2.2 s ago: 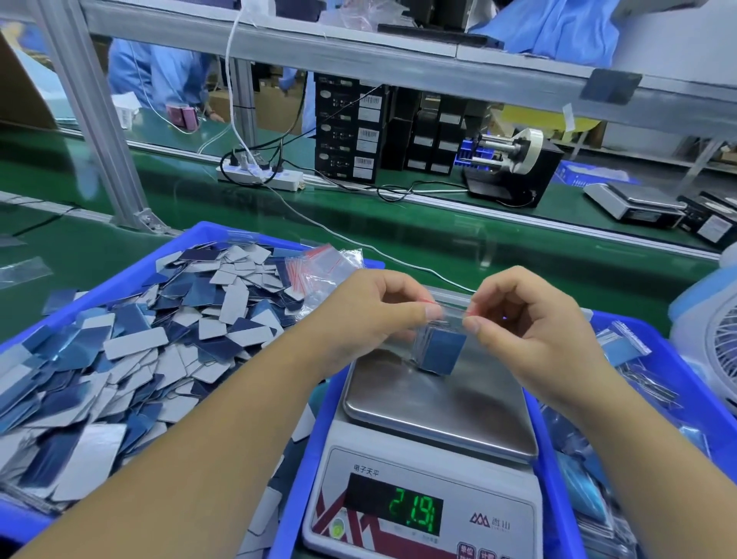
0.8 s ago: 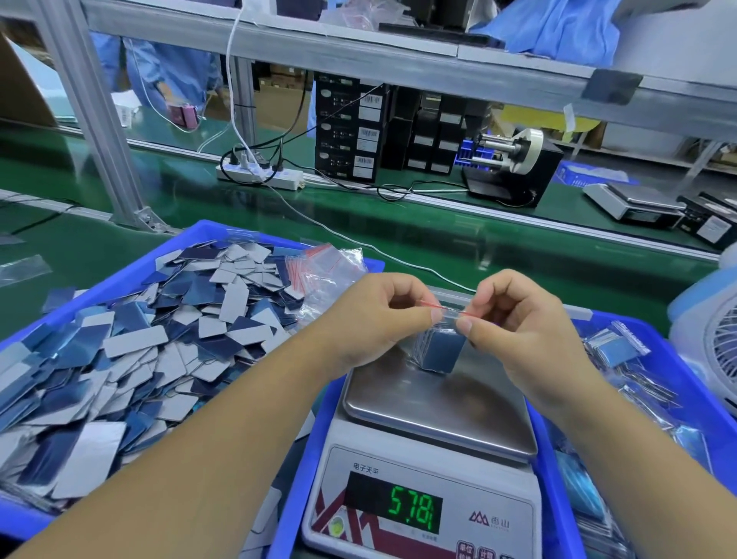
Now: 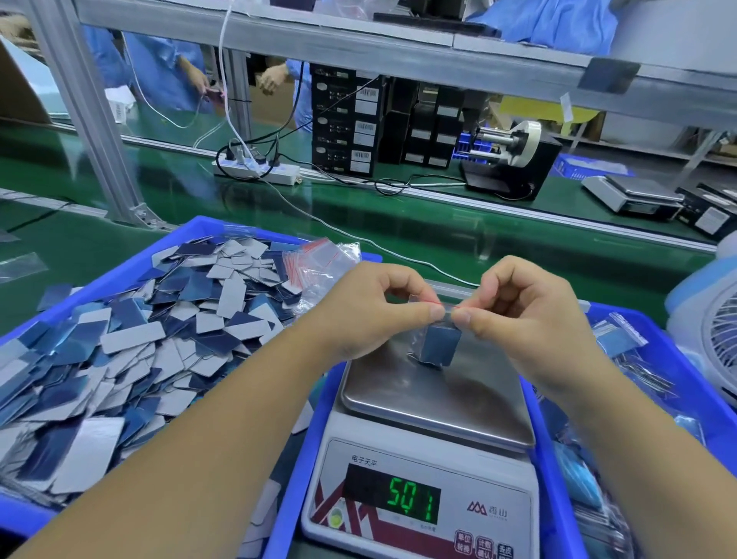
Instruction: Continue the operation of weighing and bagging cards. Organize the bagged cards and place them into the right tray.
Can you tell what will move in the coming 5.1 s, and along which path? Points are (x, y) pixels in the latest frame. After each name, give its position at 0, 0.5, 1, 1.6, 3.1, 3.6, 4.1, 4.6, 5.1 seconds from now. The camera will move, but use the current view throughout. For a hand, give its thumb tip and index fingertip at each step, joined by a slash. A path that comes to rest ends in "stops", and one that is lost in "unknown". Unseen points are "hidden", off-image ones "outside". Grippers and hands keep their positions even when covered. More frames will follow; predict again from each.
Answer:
clear zip bag filled with blue cards: (438, 340) (435, 356) (437, 355) (432, 356) (570, 367) hidden hidden hidden hidden
left hand: (444, 311)/(441, 313) (435, 323)/(429, 322) (425, 313)/(411, 321) (389, 279)/(392, 291) (402, 287)/(402, 305) (393, 269)/(387, 289) (292, 373)/(286, 335) (319, 376)/(300, 325) (267, 333)/(275, 333)
right hand: (452, 316)/(482, 301) (450, 325)/(480, 311) (447, 323)/(470, 313) (457, 315)/(459, 317) (543, 338)/(589, 362) (499, 304)/(535, 330) (417, 351)/(448, 367) (411, 356)/(440, 375) (419, 352)/(445, 371)

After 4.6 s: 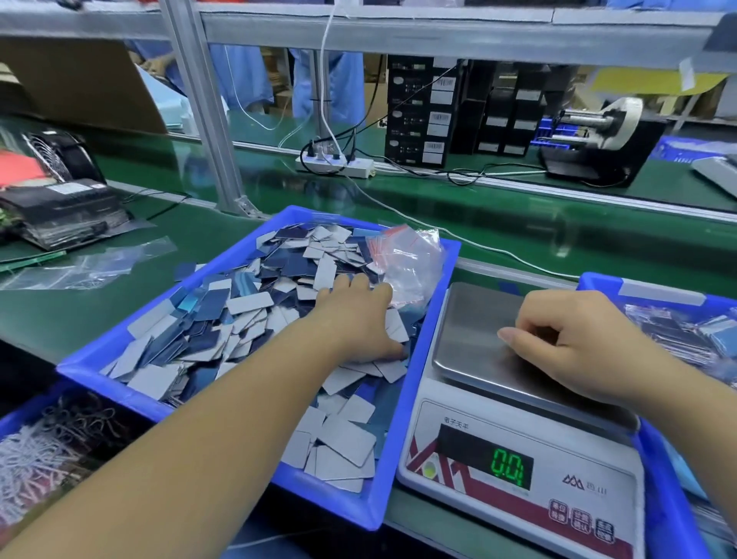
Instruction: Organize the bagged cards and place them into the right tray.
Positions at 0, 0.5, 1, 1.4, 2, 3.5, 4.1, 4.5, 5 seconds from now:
stack of blue and white cards: hidden (380, 305) (470, 262) (540, 307) (524, 331) stops
small bunch of blue cards: hidden hidden hidden hidden hidden hidden (383, 264) (502, 281) (519, 325)
left hand: (404, 349)/(385, 302) (359, 305)/(367, 305) (437, 268)/(446, 262) (505, 301)/(514, 281) (397, 349)/(387, 319) (380, 326)/(399, 295) (356, 264)/(376, 251) (486, 277)/(503, 260) (503, 307)/(518, 306)
right hand: (502, 330)/(533, 350) (510, 327)/(539, 346) (531, 301)/(567, 330) (564, 279)/(592, 316) (534, 295)/(567, 326) (529, 307)/(559, 336) (532, 303)/(561, 333) (537, 302)/(570, 330) (559, 296)/(590, 321)

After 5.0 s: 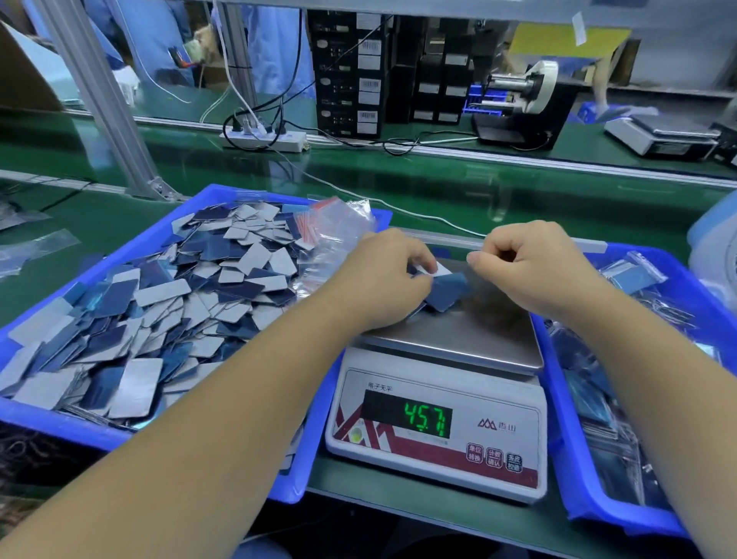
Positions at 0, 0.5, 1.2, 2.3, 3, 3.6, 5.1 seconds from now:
stack of blue and white cards: (443, 295) (443, 295) (443, 295) (443, 295) (443, 295) (430, 277) (429, 261)
small bunch of blue cards: (439, 286) (417, 293) (417, 293) hidden hidden hidden hidden
single blue card: hidden (318, 327) (333, 324) (449, 300) (449, 300) hidden hidden
left hand: (423, 270)/(438, 268) (326, 291)/(333, 284) (328, 335)/(331, 300) (422, 243)/(423, 227) (414, 289)/(444, 239) (426, 313)/(440, 259) (433, 310)/(419, 262)
right hand: (473, 254)/(501, 275) (463, 259)/(498, 282) (455, 263)/(485, 285) (464, 259)/(494, 281) (441, 288)/(452, 263) (431, 293)/(440, 279) (431, 281)/(456, 266)

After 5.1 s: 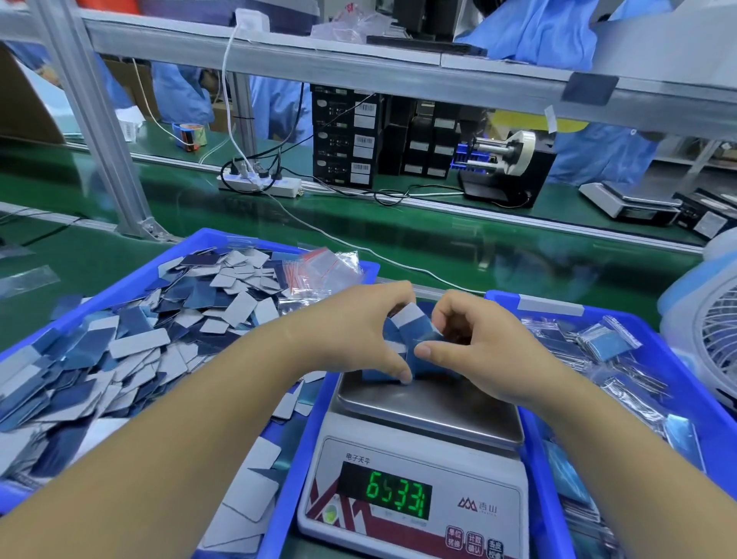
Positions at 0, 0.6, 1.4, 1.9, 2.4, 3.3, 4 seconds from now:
stack of blue and white cards: (411, 341) (432, 330) (428, 332) (416, 339) stops
left hand: (416, 377)/(403, 327) (417, 351)/(431, 314) (412, 333)/(412, 326) (403, 301)/(396, 305) (372, 279)/(365, 283) (408, 320)/(408, 318) (393, 320)/(413, 322)
right hand: (415, 347)/(439, 334) (414, 349)/(425, 329) (408, 355)/(421, 324) (415, 348)/(426, 318) (414, 350)/(420, 310) (412, 352)/(412, 321) (410, 350)/(416, 309)

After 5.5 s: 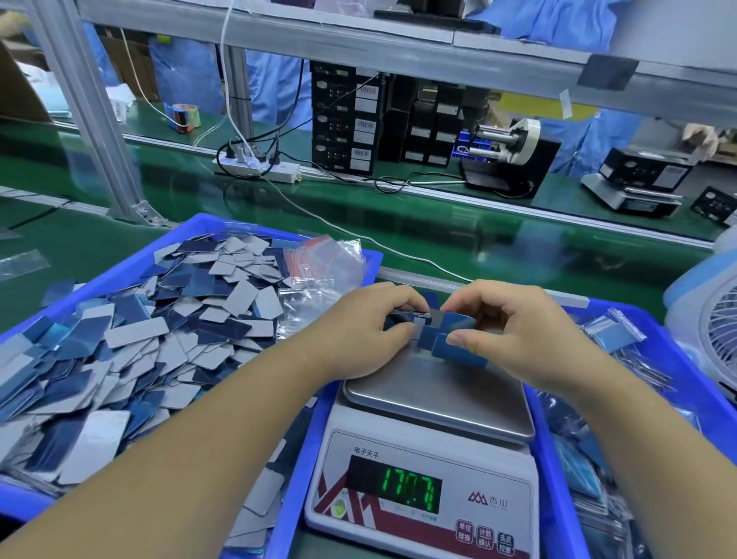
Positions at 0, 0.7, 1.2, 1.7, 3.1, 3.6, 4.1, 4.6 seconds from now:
stack of blue and white cards: (440, 335) (427, 333) (428, 329) (419, 334) (416, 337) (421, 338) (422, 339) (429, 317)
small clear zip bag: hidden hidden hidden hidden hidden hidden (323, 301) (332, 274)
left hand: (412, 322)/(428, 314) (439, 353)/(445, 321) (420, 335)/(437, 321) (404, 349)/(443, 301) (405, 306)/(432, 255) (415, 315)/(451, 259) (324, 324)/(302, 317) (323, 258)/(317, 284)
right hand: (445, 337)/(440, 314) (430, 335)/(430, 318) (444, 309)/(448, 300) (435, 340)/(442, 329) (404, 349)/(407, 326) (409, 353)/(412, 335) (418, 351)/(408, 336) (425, 327)/(420, 322)

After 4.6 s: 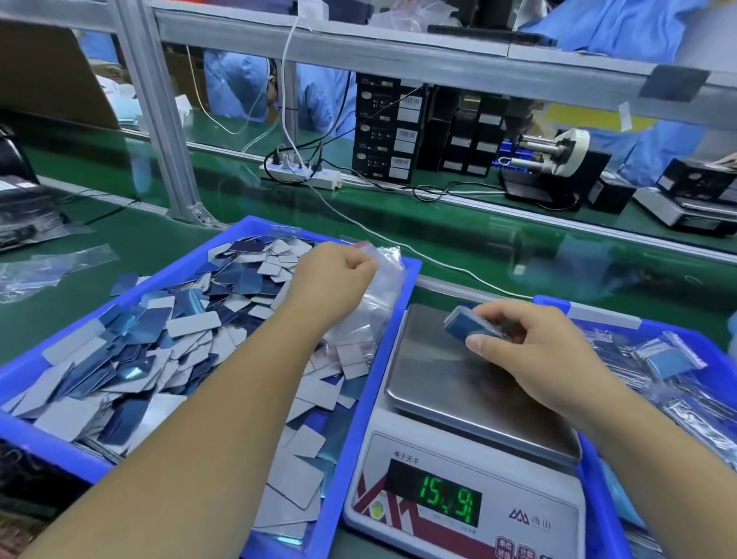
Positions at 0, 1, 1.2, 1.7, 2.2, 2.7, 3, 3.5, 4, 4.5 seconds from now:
stack of blue and white cards: (472, 327) (497, 300) (491, 303) (489, 304) (474, 351) (471, 329) (472, 318) (474, 315) (467, 302) (451, 293)
small clear zip bag: (375, 280) (459, 280) (450, 290) (420, 270) (409, 282) (403, 281) (409, 276) (422, 277) (430, 282) (446, 284)
left hand: (367, 264)/(361, 289) (456, 330)/(453, 311) (456, 341)/(455, 338) (448, 287)/(404, 306) (429, 314)/(437, 310) (441, 271)/(407, 298) (461, 278)/(445, 304) (465, 303)/(469, 297) (458, 309)/(464, 297) (486, 319)/(489, 297)
right hand: (467, 337)/(464, 332) (484, 321)/(484, 294) (487, 318)/(480, 293) (487, 324)/(483, 298) (467, 359)/(455, 339) (461, 341)/(458, 323) (469, 330)/(459, 311) (469, 329)/(461, 314) (468, 329)/(481, 299) (467, 317)/(486, 300)

